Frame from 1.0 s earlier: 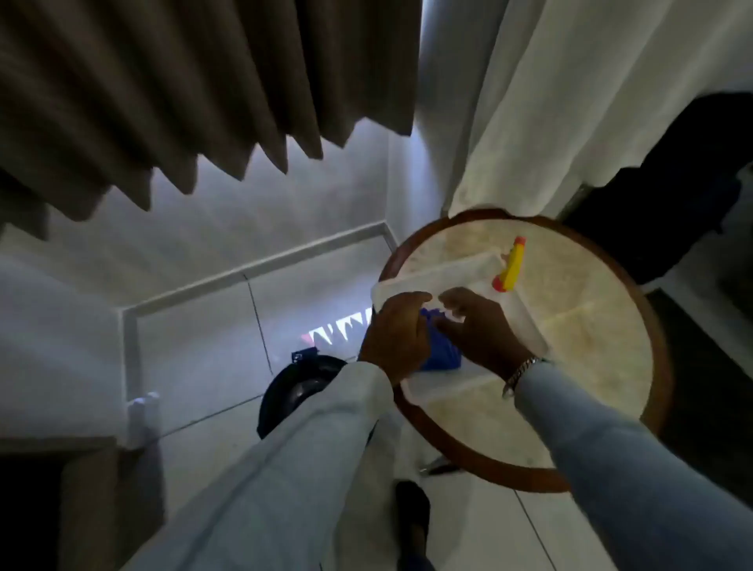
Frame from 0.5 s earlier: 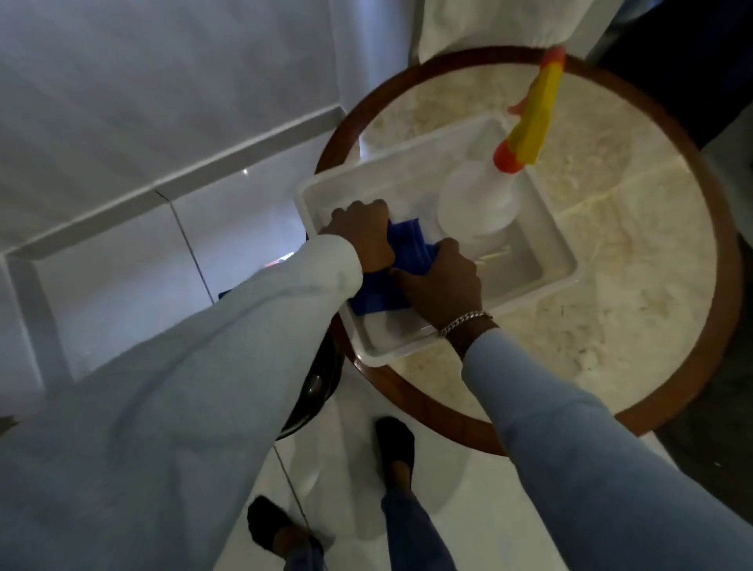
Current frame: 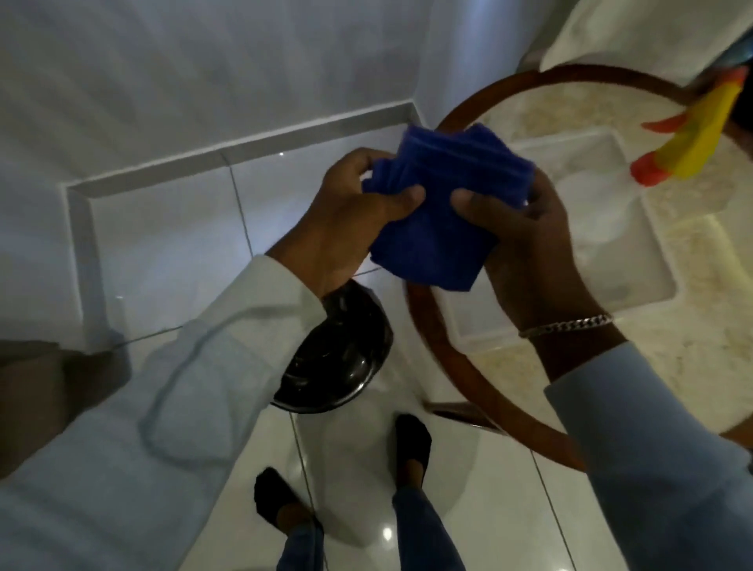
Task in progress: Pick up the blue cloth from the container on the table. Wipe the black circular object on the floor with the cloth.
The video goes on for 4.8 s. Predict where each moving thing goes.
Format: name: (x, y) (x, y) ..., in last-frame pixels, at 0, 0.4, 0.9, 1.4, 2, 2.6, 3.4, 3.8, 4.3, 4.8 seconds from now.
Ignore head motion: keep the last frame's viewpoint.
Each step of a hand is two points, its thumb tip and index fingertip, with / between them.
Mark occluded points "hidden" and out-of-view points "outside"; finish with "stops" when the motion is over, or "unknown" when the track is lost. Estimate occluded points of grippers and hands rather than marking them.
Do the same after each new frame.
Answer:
folded blue cloth: (442, 206) (305, 308) (302, 322) (304, 324) (299, 347) (304, 331) (320, 341) (303, 367) (300, 355) (323, 359)
left hand: (417, 193)/(404, 173) (238, 313)/(229, 295) (294, 385)/(269, 305) (292, 387)/(268, 306) (292, 386)/(268, 307) (293, 384)/(270, 307) (259, 330)/(311, 265) (259, 332)/(310, 266) (261, 330)/(309, 265) (317, 361)/(308, 346)
right hand: (455, 204)/(479, 163) (315, 302)/(331, 270) (285, 335)/(303, 296) (281, 331)/(305, 297) (287, 367)/(291, 336) (288, 341)/(299, 313) (305, 360)/(312, 326) (292, 399)/(284, 357) (286, 382)/(284, 348) (328, 366)/(364, 347)

